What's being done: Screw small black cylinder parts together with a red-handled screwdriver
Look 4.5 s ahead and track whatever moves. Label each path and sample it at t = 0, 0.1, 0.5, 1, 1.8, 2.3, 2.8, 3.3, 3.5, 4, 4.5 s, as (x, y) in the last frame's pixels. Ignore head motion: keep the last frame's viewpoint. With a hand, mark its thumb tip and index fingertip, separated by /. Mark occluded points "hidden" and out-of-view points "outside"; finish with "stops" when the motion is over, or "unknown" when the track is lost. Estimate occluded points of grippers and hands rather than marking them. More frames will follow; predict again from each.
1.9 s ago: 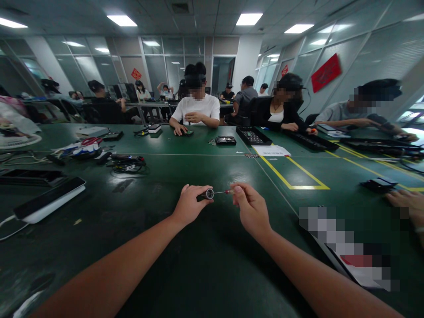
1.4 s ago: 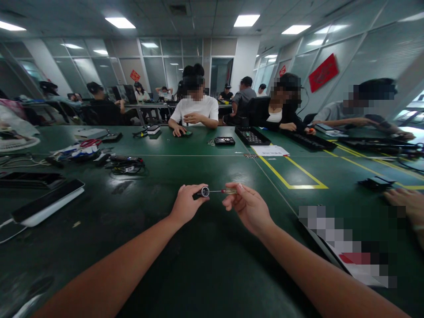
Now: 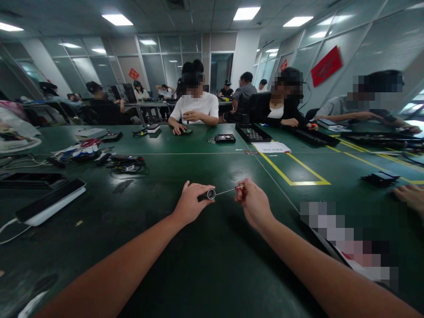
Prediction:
right hand: (245, 176)/(239, 184) (246, 176)/(239, 183) (240, 181)/(233, 184) (237, 185)/(232, 182) (246, 176)/(241, 183) (233, 188)/(230, 187) (238, 181)/(234, 184) (240, 184)/(236, 185) (241, 183)/(237, 184) (235, 184)/(237, 184) (233, 185)/(231, 180)

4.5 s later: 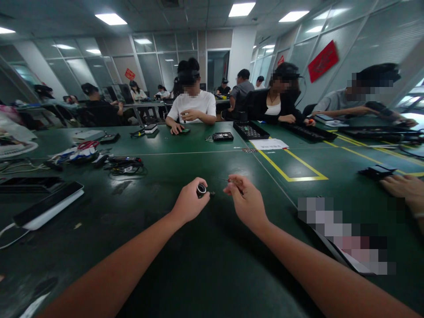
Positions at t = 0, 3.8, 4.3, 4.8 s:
black cylinder with silver rim: (201, 190) hidden hidden (89, 198)
red-handled screwdriver: (231, 184) (222, 179) (222, 180) (226, 185)
right hand: (230, 183)/(228, 177) (221, 190)/(218, 180) (221, 190)/(218, 180) (223, 187)/(219, 181)

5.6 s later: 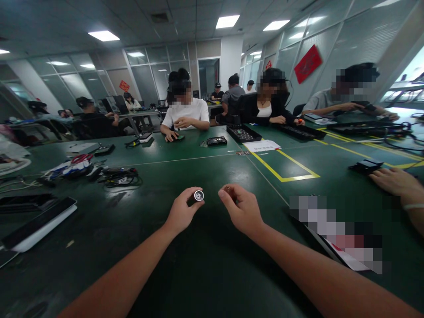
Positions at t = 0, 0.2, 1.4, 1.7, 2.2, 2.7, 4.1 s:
red-handled screwdriver: (225, 192) (219, 190) (217, 196) (217, 198) (217, 198) (226, 189) (217, 193)
right hand: (220, 191)/(220, 195) (225, 190)/(222, 185) (225, 194)/(216, 192) (220, 192)/(215, 192) (222, 191)/(218, 196) (235, 179)/(229, 187) (222, 190)/(219, 189)

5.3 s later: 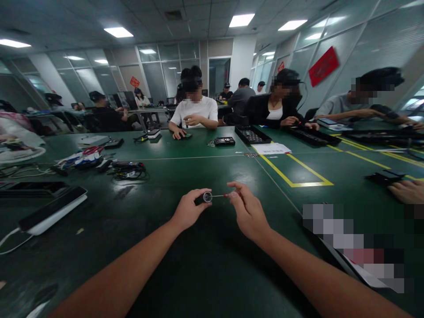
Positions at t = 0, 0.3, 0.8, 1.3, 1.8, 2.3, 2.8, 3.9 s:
right hand: (233, 192)/(227, 185) (230, 192)/(224, 189) (231, 192)/(225, 188) (229, 194)/(228, 195) (239, 182)/(235, 191) (237, 186)/(233, 189) (232, 192)/(226, 194) (232, 190)/(229, 194)

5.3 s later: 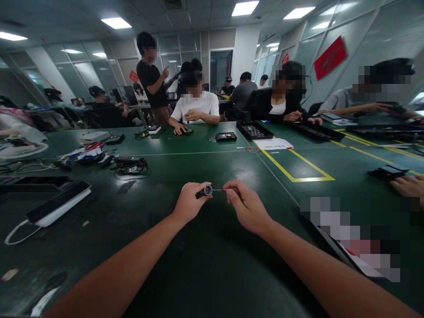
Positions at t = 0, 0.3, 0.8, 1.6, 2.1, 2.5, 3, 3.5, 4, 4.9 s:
red-handled screwdriver: (224, 190) (219, 195) (224, 191) (229, 187) (234, 186) (231, 186) stops
right hand: (228, 191)/(223, 191) (223, 198)/(216, 201) (229, 191)/(224, 193) (237, 182)/(235, 180) (242, 175)/(238, 181) (239, 180)/(234, 182) (237, 183)/(232, 180) (239, 183)/(234, 179) (237, 182)/(234, 180) (237, 179)/(234, 187)

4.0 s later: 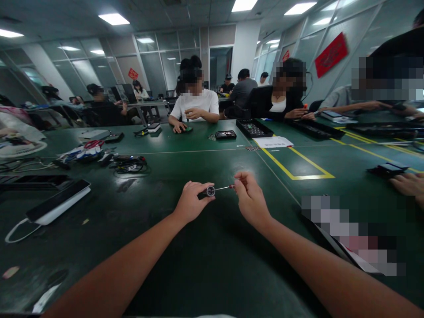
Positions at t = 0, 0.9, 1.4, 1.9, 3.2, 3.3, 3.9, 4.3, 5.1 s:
right hand: (236, 180)/(234, 177) (237, 177)/(234, 185) (235, 180)/(231, 185) (235, 178)/(233, 180) (238, 176)/(234, 180) (235, 179)/(232, 180) (235, 180)/(229, 185) (234, 179)/(233, 177) (233, 179)/(231, 180)

